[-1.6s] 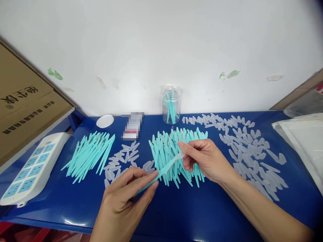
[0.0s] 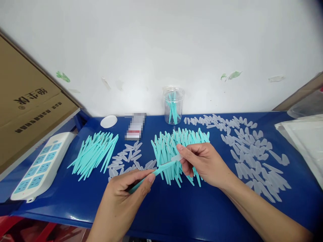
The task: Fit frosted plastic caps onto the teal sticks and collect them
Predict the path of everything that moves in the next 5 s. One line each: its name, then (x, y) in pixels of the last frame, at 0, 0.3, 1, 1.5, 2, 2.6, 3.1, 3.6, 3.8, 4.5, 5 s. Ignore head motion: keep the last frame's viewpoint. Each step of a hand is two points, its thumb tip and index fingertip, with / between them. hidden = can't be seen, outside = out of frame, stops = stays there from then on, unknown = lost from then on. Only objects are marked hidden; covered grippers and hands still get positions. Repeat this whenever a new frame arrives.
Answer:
teal stick: (153, 174) (155, 175) (180, 84) (172, 105) hidden hidden hidden hidden hidden hidden hidden
frosted plastic cap: (177, 158) (170, 164) (201, 73) hidden hidden hidden hidden hidden hidden hidden hidden
teal stick: hidden hidden hidden hidden hidden hidden hidden hidden (91, 159) (116, 159) (152, 146)
frosted plastic cap: hidden hidden (147, 165) (147, 165) (147, 165) (147, 165) (147, 165) (148, 165) (144, 167) (143, 151) (176, 142)
left hand: (152, 178)/(155, 174) (159, 173)/(162, 170) (131, 159)/(126, 142) (130, 170)/(130, 161) (118, 168)/(119, 163) (113, 170)/(113, 166) (106, 153)/(105, 155) (108, 153)/(105, 157) (104, 152)/(102, 156) (114, 164)/(117, 155) (154, 148)/(158, 147)
right hand: (174, 149)/(183, 167) (167, 156)/(178, 173) (200, 71)/(197, 86) (173, 91)/(179, 92) (168, 109)/(181, 93) (162, 109)/(175, 98) (161, 113)/(179, 95) (153, 166)/(155, 168) (149, 164)/(152, 169) (148, 154)/(150, 158) (181, 146)/(179, 146)

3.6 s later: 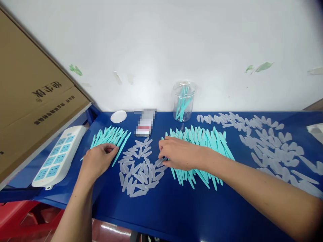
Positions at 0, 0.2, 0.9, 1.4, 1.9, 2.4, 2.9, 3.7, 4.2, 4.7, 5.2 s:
teal stick: hidden (102, 153) (128, 154) (167, 144) (173, 145) (177, 151) hidden hidden hidden hidden hidden
frosted plastic cap: (159, 162) (155, 164) (156, 148) (194, 141) (195, 143) (193, 149) hidden hidden hidden hidden hidden
teal stick: (122, 149) (122, 149) (122, 149) (122, 149) (122, 149) (122, 149) (122, 149) (123, 142) (121, 142) (149, 120) (168, 142)
frosted plastic cap: hidden hidden hidden hidden hidden hidden hidden hidden (148, 145) (154, 141) (199, 140)
left hand: (118, 147)/(115, 151) (115, 146)/(113, 150) (126, 159)/(129, 150) (170, 146)/(173, 145) (173, 147)/(178, 145) (180, 151)/(186, 151) (144, 134)/(136, 118) (123, 146)/(119, 150) (125, 143)/(121, 146) (151, 123)/(148, 123) (168, 141)/(167, 142)
right hand: (164, 164)/(167, 166) (161, 162)/(164, 167) (161, 151)/(162, 156) (200, 145)/(196, 145) (201, 148)/(196, 145) (199, 152)/(193, 148) unknown

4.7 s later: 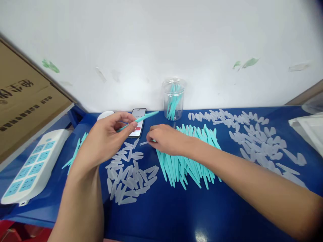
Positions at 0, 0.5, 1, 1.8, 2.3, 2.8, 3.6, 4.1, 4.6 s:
teal stick: (137, 121) (159, 143) (158, 143) (170, 146) (163, 147) (159, 148) (168, 153) (167, 151) (164, 149)
frosted plastic cap: (144, 143) (190, 139) (188, 139) (187, 143) (190, 140) (188, 143) (185, 150) (184, 150) (190, 148)
left hand: (138, 124)/(135, 124) (158, 143)/(157, 144) (159, 144)/(158, 145) (168, 149)/(179, 143) (161, 149)/(165, 152) (158, 151)/(161, 154) (168, 153)/(171, 159) (169, 154)/(175, 152) (163, 150)/(167, 155)
right hand: (153, 140)/(153, 146) (195, 142)/(193, 143) (193, 139)/(191, 143) (191, 147)/(184, 142) (195, 141)/(194, 148) (192, 142)/(195, 152) (187, 150)/(192, 158) (185, 149)/(192, 160) (191, 139)/(204, 158)

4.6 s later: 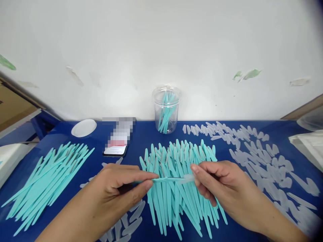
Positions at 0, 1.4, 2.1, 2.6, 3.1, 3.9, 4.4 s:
teal stick: (153, 180) (162, 177) (156, 178) (163, 182) (192, 67) hidden hidden
frosted plastic cap: (187, 179) (185, 171) (192, 170) (184, 179) (232, 53) hidden hidden
left hand: (150, 183)/(156, 189) (162, 180)/(166, 179) (151, 182)/(159, 181) (165, 181)/(173, 179) (95, 135)/(105, 125) (74, 161)/(68, 164) (67, 177)/(64, 176)
right hand: (189, 169)/(206, 195) (189, 166)/(196, 189) (193, 162)/(207, 189) (186, 170)/(201, 196) (260, 31)/(231, 70) (133, 185)/(138, 186) (126, 185)/(126, 191)

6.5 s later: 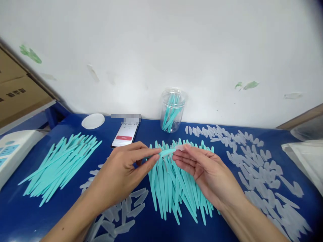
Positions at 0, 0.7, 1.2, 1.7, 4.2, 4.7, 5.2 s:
frosted plastic cap: (179, 148) (171, 156) (176, 161) (180, 158) hidden hidden hidden
teal stick: hidden hidden hidden hidden (85, 160) (86, 159) (90, 156)
frosted plastic cap: hidden hidden hidden hidden (122, 156) (124, 157) (142, 160)
left hand: (157, 156)/(165, 150) (162, 161)/(166, 153) (158, 164)/(166, 165) (153, 160)/(162, 159) (80, 159)/(74, 158) (84, 158)/(80, 155) (96, 157)/(93, 159)
right hand: (183, 148)/(179, 149) (174, 157)/(170, 160) (179, 155)/(177, 161) (180, 152)/(180, 168) (128, 159)/(128, 159) (132, 160)/(129, 164) (140, 154)/(142, 151)

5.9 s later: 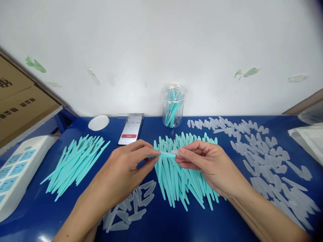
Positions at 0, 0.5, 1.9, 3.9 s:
teal stick: (155, 155) (156, 160) (162, 158) (189, 69)
frosted plastic cap: (178, 155) (177, 154) (174, 157) (198, 46)
left hand: (156, 158)/(162, 157) (157, 160)/(162, 162) (167, 160)/(167, 155) (84, 128)/(83, 132)
right hand: (178, 150)/(181, 152) (179, 152)/(181, 154) (176, 157)/(179, 159) (198, 36)/(203, 42)

